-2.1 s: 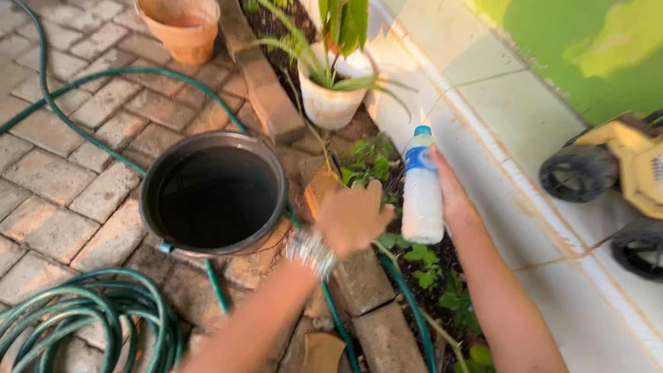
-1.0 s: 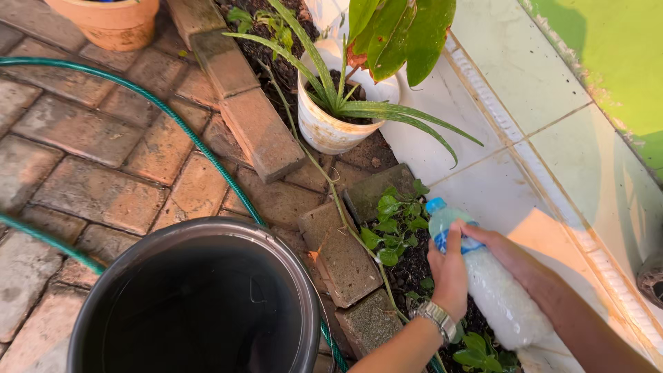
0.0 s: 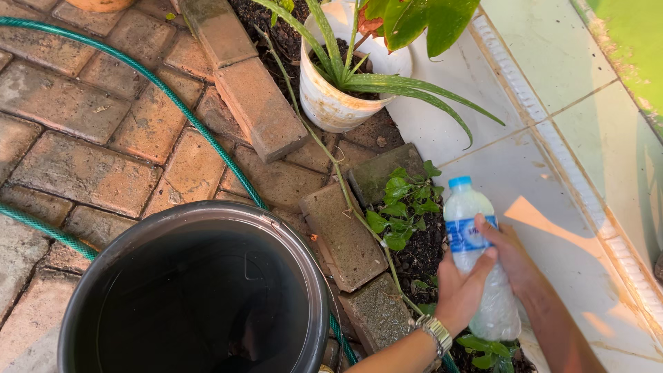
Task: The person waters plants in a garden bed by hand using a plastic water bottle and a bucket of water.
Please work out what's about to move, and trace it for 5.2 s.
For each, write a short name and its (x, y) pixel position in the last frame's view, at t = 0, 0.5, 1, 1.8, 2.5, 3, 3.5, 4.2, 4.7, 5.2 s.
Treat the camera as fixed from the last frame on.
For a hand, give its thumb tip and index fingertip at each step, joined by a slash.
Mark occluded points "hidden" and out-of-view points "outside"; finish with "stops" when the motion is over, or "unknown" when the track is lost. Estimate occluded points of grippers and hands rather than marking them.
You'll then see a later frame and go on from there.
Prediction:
clear plastic water bottle with blue cap and label: (480, 261) (482, 282) (530, 248) (506, 234) (499, 246) (500, 258) (485, 265) (493, 267) (489, 273) (487, 277)
left hand: (492, 253)/(484, 245) (506, 288)/(460, 243) (517, 217)/(498, 213) (495, 211)/(481, 203) (489, 222)/(479, 217) (490, 235)/(479, 230) (477, 241)/(465, 236) (486, 247)/(476, 239) (479, 248)/(472, 245) (477, 253)/(466, 250)
right hand: (479, 217)/(465, 228) (496, 236)/(474, 243) (480, 189)/(483, 215) (468, 189)/(474, 221) (462, 197)/(464, 226) (463, 207)/(466, 234) (451, 215)/(454, 239) (463, 217)/(466, 241) (457, 219)/(459, 241) (455, 224)/(459, 245)

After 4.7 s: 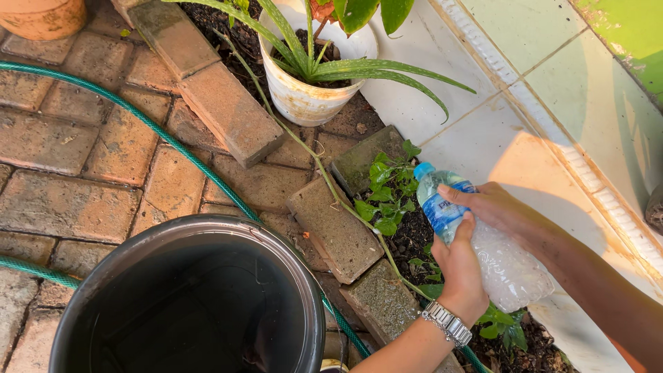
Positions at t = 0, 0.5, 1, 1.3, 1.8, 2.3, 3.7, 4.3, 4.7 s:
clear plastic water bottle with blue cap and label: (481, 238) (480, 243) (482, 240) (485, 244) (482, 247) (475, 247) (457, 246) (534, 288) outside
left hand: (466, 216)/(461, 213) (465, 221)/(455, 219) (472, 221)/(468, 218) (478, 226)/(475, 221) (477, 229)/(473, 225) (467, 230)/(462, 224) (458, 227)/(447, 219) (549, 258)/(515, 247) (588, 358)/(558, 337)
right hand: (442, 189)/(448, 212) (441, 195)/(449, 216) (451, 193)/(456, 214) (458, 196)/(462, 218) (459, 198)/(461, 221) (448, 198)/(452, 221) (443, 198)/(429, 217) (540, 243)/(511, 251) outside

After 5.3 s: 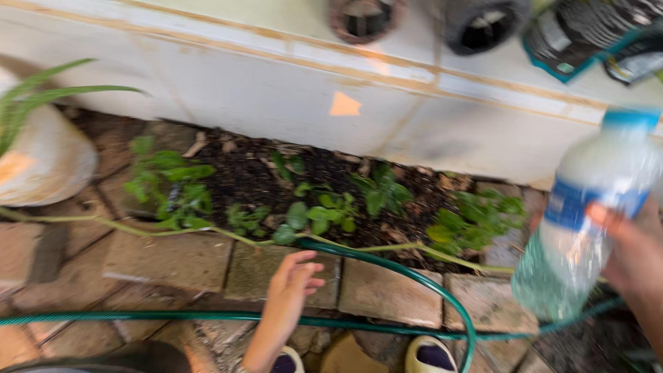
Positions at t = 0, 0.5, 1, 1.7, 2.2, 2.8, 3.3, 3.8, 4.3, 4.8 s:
clear plastic water bottle with blue cap and label: (582, 216) (625, 253) (579, 355) (585, 349) (571, 336) (619, 316) (602, 326) (556, 318) (516, 314) (466, 311)
left hand: (310, 267)/(315, 256) (296, 269)/(305, 263) (313, 275)/(325, 272) (329, 278)/(341, 276) (329, 279)/(341, 276) (330, 280)/(342, 277) (332, 280)/(343, 277) (332, 279)/(343, 278) (335, 280)/(345, 278) (369, 301)/(376, 297)
right hand: (590, 214)/(577, 191) outside/(601, 212) (565, 277)/(532, 301) (558, 275)/(543, 323) (544, 263)/(524, 301) (598, 242)/(560, 269) (570, 249)/(544, 280) (515, 243)/(505, 286) (509, 262)/(477, 271) (450, 282)/(440, 265)

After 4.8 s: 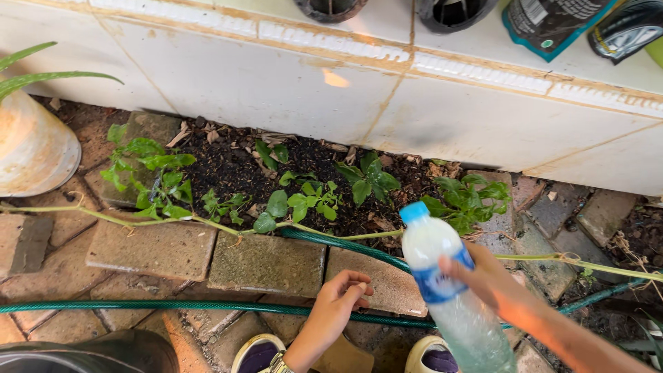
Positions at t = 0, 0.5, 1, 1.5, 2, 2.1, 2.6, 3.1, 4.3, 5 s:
clear plastic water bottle with blue cap and label: (456, 298) (427, 265) (429, 262) (428, 259) (427, 256) (428, 254) (437, 264) (436, 267) (429, 266) (432, 263)
left hand: (359, 285)/(366, 282) (348, 278)/(357, 275) (339, 275)/(348, 268) (339, 275)/(348, 269) stops
right hand: (440, 267)/(433, 253) (379, 208)/(386, 243) (386, 209)/(398, 246) (383, 205)/(393, 243) (383, 202)/(396, 241) (388, 203)/(399, 241) (393, 218)/(408, 252) (392, 226)/(400, 252) (388, 222)/(395, 246) (389, 220)/(397, 238)

